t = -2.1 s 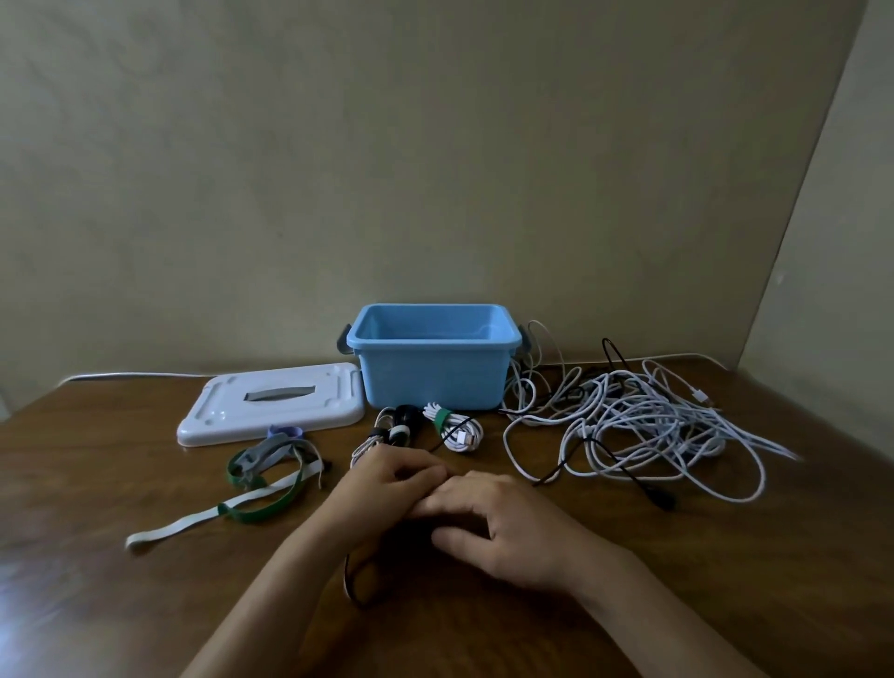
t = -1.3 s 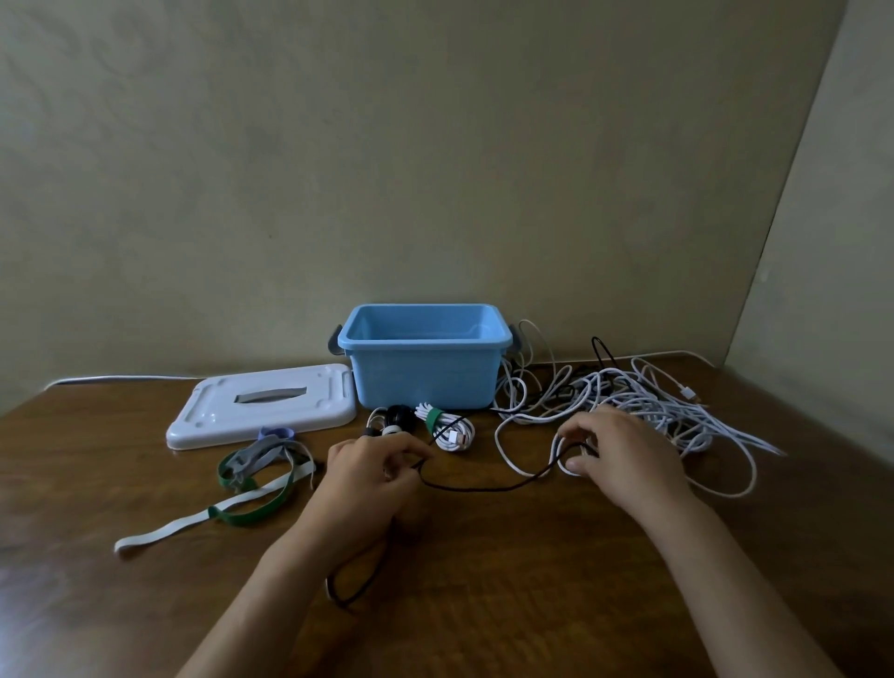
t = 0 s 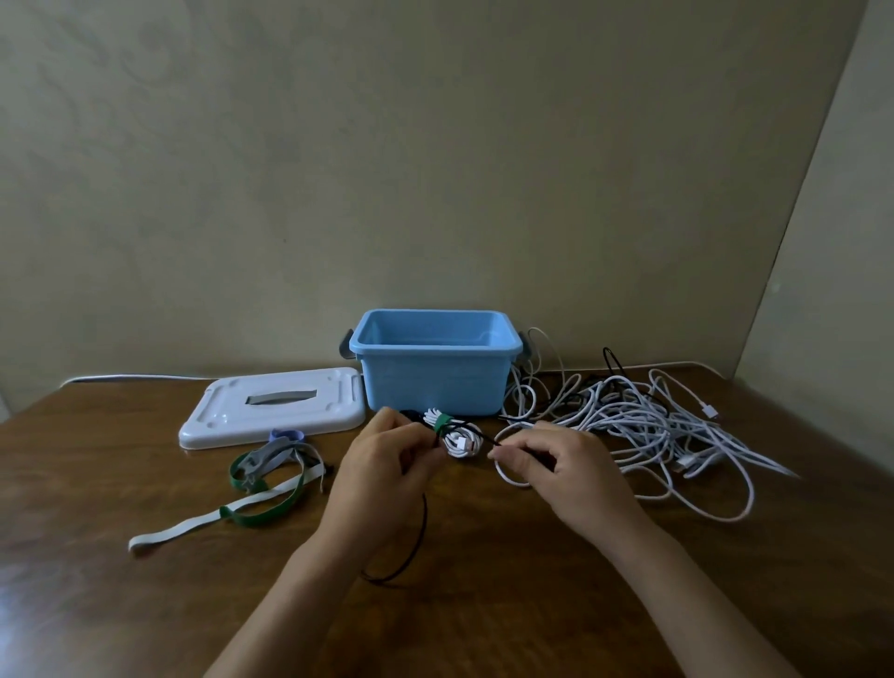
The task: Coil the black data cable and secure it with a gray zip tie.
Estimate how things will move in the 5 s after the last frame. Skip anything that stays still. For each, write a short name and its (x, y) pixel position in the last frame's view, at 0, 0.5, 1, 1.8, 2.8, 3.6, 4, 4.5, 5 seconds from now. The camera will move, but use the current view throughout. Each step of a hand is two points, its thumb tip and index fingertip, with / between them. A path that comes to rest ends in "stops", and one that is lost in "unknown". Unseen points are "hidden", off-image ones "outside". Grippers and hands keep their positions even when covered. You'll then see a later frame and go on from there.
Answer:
black data cable: (423, 503) (420, 494) (344, 498) (363, 491) (409, 506) (421, 522) (405, 522) (402, 511) (431, 479)
left hand: (443, 449)/(442, 449) (415, 402)/(432, 426) (346, 389)/(332, 430) (318, 379)/(343, 427) (334, 389)/(380, 424) (351, 400)/(377, 447) (348, 395)/(361, 436) (349, 395)/(384, 444) (408, 427)/(443, 476)
right hand: (494, 449)/(491, 455) (403, 460)/(409, 449) (354, 508)/(338, 479) (447, 440)/(432, 451) (470, 437)/(483, 386) (505, 433)/(488, 430) (404, 495)/(394, 481) (399, 516)/(402, 526) (440, 437)/(449, 460)

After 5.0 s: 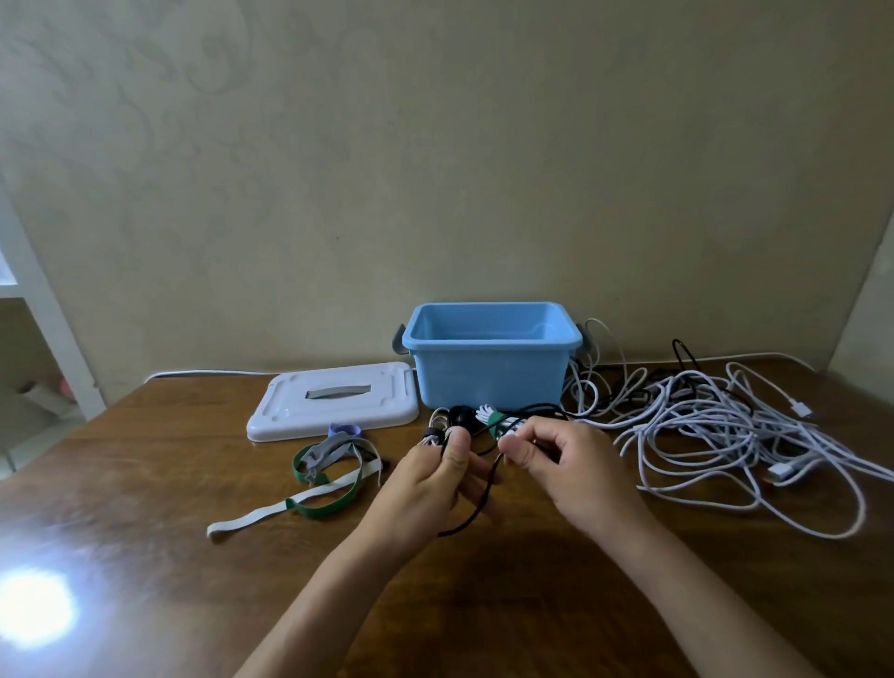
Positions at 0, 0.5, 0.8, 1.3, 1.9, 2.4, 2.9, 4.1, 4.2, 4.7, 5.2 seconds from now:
black data cable: (490, 479) (483, 447) (477, 419) (434, 468) (434, 524) (464, 471) (475, 462) (448, 461) (441, 483) (439, 410) (422, 430)
left hand: (466, 425)/(502, 477) (467, 427)/(464, 473) (467, 421)/(475, 452) (403, 383)/(430, 430) (432, 399)/(461, 445) (434, 410)/(470, 449) (463, 430)/(473, 494) (425, 401)/(440, 438) (429, 404)/(447, 436) (438, 400)/(450, 447) (468, 428)/(448, 449)
right hand: (499, 436)/(508, 460) (522, 421)/(525, 457) (456, 457)/(453, 478) (462, 485)/(463, 507) (451, 512)/(461, 531) (505, 438)/(500, 453) (503, 432)/(513, 443) (462, 476)/(457, 477) (443, 498)/(438, 499) (420, 520)/(443, 561) (479, 464)/(496, 491)

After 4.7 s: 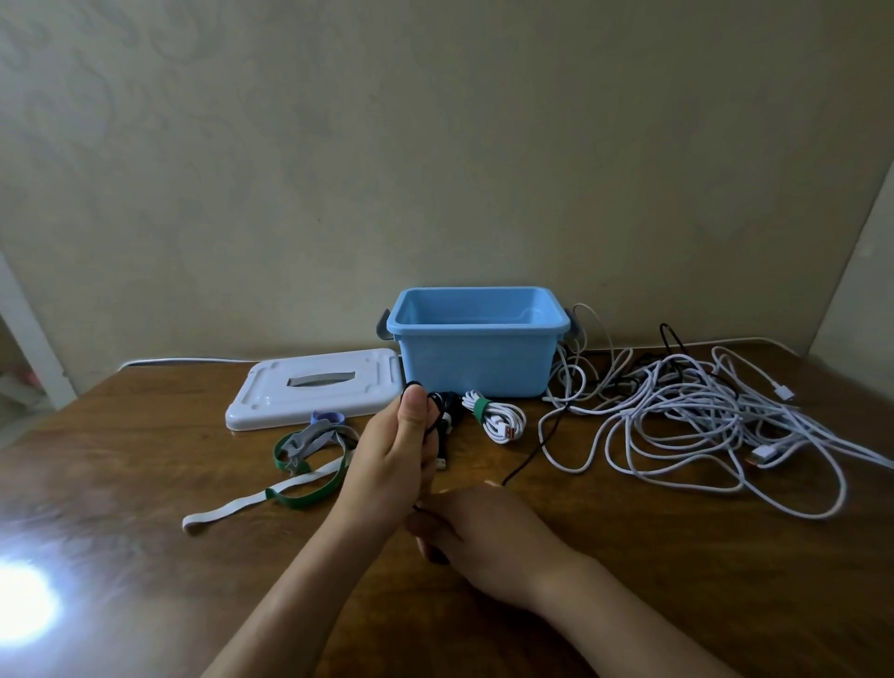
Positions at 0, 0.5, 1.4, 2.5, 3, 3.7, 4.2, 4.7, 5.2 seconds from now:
black data cable: (423, 396) (406, 416) (455, 456) (407, 410) (396, 397) (405, 401) (432, 420) (433, 419) (408, 403)
left hand: (422, 384)/(434, 433) (453, 413)/(433, 435) (448, 414)/(452, 480) (428, 397)/(444, 439) (415, 390)/(435, 423) (406, 378)/(438, 420) (446, 421)/(445, 459) (447, 420)/(440, 466) (423, 398)/(431, 449)
right hand: (404, 508)/(428, 549) (465, 450)/(483, 478) (509, 405)/(530, 427) (476, 428)/(473, 459) (450, 447)/(450, 449) (434, 486)/(460, 520) (467, 426)/(476, 431) (484, 419)/(506, 435) (491, 416)/(484, 436)

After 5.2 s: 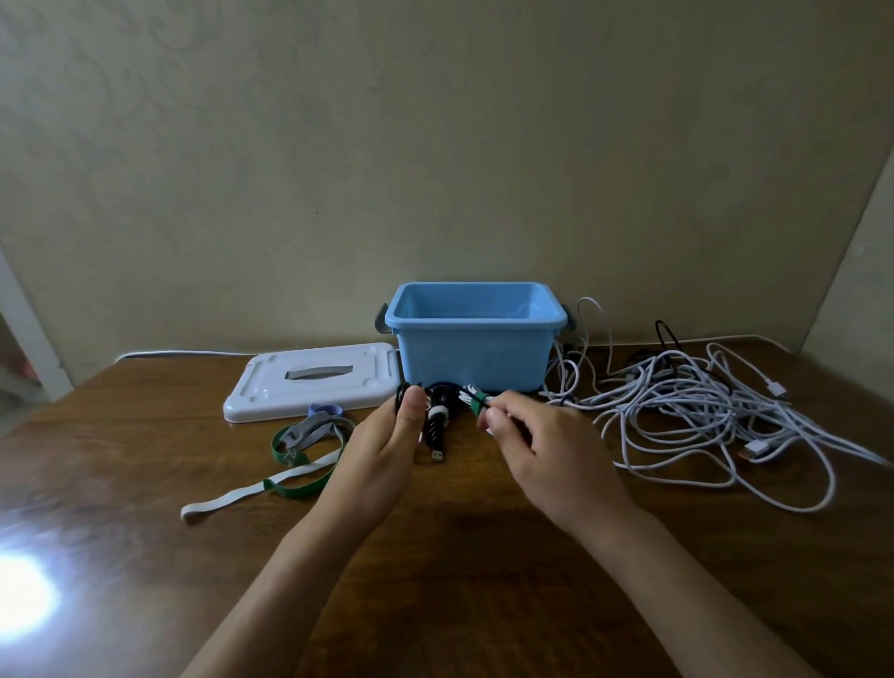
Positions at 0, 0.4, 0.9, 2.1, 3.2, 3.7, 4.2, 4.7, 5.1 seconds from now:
black data cable: (407, 394) (426, 399) (396, 383) (430, 409) (405, 391) (405, 383) (436, 408) (457, 429) (475, 447)
left hand: (422, 390)/(428, 440) (448, 398)/(458, 433) (412, 375)/(433, 418) (444, 413)/(439, 450) (422, 379)/(445, 420) (419, 377)/(441, 420) (453, 408)/(467, 432) (474, 439)/(472, 461) (482, 461)/(480, 474)
right hand: (489, 408)/(481, 427) (431, 452)/(418, 457) (410, 484)/(414, 510) (493, 403)/(497, 415) (429, 454)/(426, 462) (413, 497)/(425, 535) (463, 454)/(467, 433) (468, 429)/(462, 419) (445, 448)/(454, 439)

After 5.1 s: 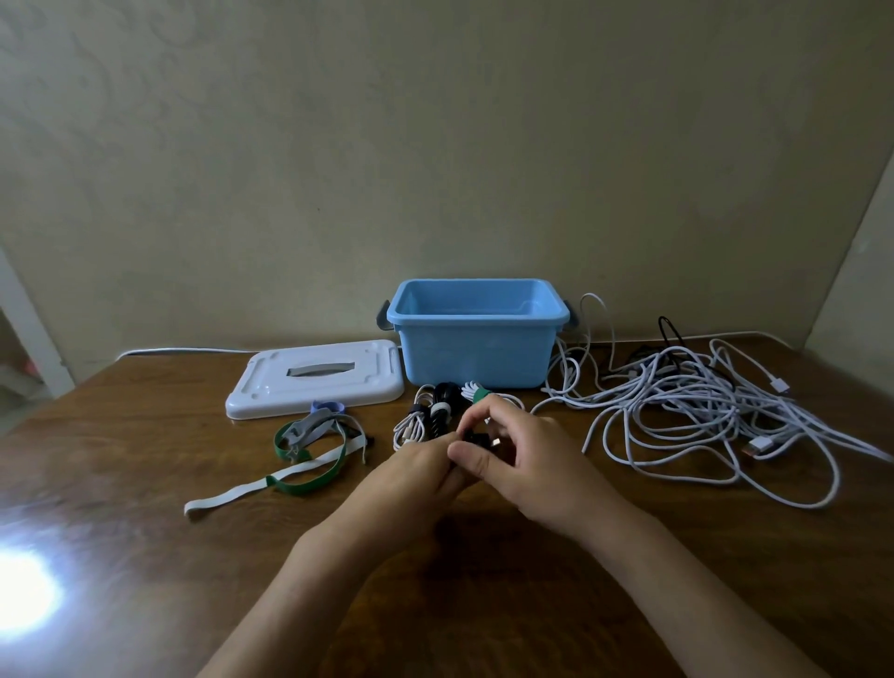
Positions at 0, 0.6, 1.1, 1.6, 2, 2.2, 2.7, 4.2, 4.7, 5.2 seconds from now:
black data cable: (478, 443) (482, 446) (411, 397) (259, 375) (279, 384) (291, 391) (270, 386) (439, 414) (469, 434) (455, 419)
gray strap tie: (323, 418) (323, 418) (323, 418) (323, 418) (324, 420) (323, 425) (333, 412) (480, 437) (458, 440) (459, 434)
left hand: (485, 457)/(483, 470) (489, 449)/(473, 431) (420, 407)/(418, 424) (268, 383)/(272, 406) (282, 395)/(285, 413) (291, 398)/(289, 417) (274, 393)/(276, 401) (453, 430)/(457, 438) (490, 456)/(489, 463) (452, 397)/(453, 447)
right hand: (448, 444)/(457, 435) (480, 399)/(511, 453) (483, 390)/(473, 423) (336, 408)/(333, 393) (332, 411)/(331, 405) (326, 422)/(325, 415) (367, 390)/(346, 394) (501, 429)/(500, 416) (476, 436)/(484, 432) (470, 436)/(455, 442)

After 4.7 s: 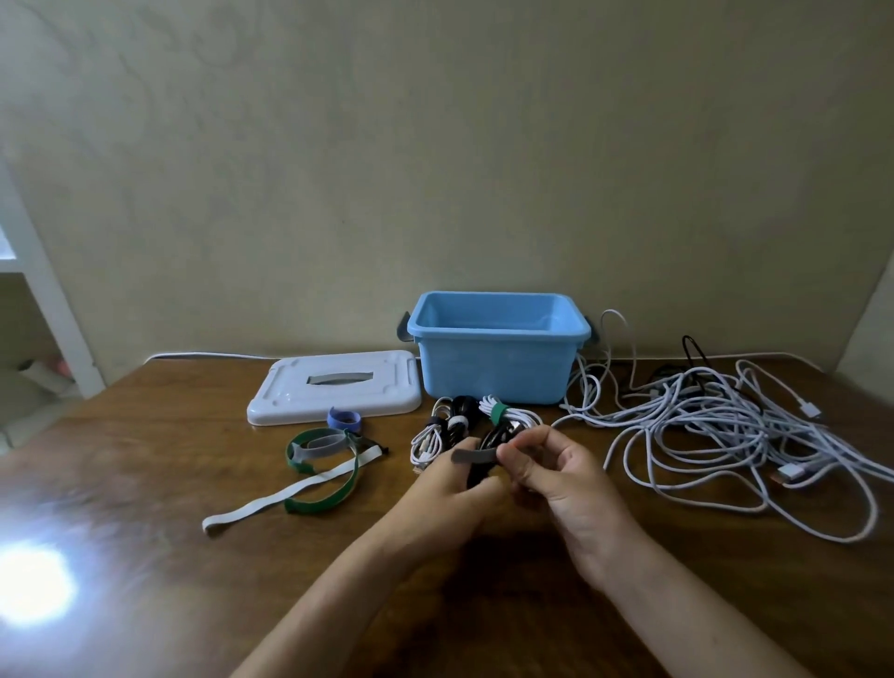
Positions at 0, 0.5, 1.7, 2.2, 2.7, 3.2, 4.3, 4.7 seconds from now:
black data cable: (489, 450) (475, 434) (523, 505) (519, 507) (527, 515) (526, 505) (549, 514) (546, 506)
gray strap tie: (478, 456) (478, 449) (513, 470) (505, 471) (516, 488) (512, 485) (522, 482) (524, 485)
left hand: (509, 473)/(508, 480) (473, 412)/(472, 462) (523, 484)/(523, 524) (518, 480)/(519, 518) (529, 499)/(528, 522) (528, 494)/(510, 479) (534, 511)/(539, 512) (527, 502)/(539, 503)
right hand: (496, 453)/(504, 448) (490, 452)/(475, 457) (516, 463)/(514, 449) (514, 458)/(507, 458) (517, 483)/(519, 472) (515, 471)/(517, 449) (516, 444)/(524, 419) (519, 463)/(521, 425)

